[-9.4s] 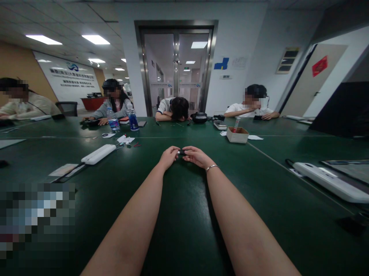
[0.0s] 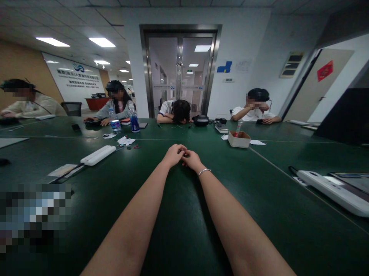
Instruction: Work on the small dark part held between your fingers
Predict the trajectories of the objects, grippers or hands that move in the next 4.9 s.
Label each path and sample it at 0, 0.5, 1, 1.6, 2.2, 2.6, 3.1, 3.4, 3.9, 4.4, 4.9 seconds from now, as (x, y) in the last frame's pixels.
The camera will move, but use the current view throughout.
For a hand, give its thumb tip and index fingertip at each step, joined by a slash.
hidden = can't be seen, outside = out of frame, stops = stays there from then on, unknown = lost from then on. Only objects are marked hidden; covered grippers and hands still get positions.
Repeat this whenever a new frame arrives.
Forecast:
left hand: (183, 152)/(186, 149) (180, 157)/(180, 153) (178, 152)/(178, 153) (180, 152)/(179, 156) (181, 152)/(179, 155) (178, 151)/(179, 153) stops

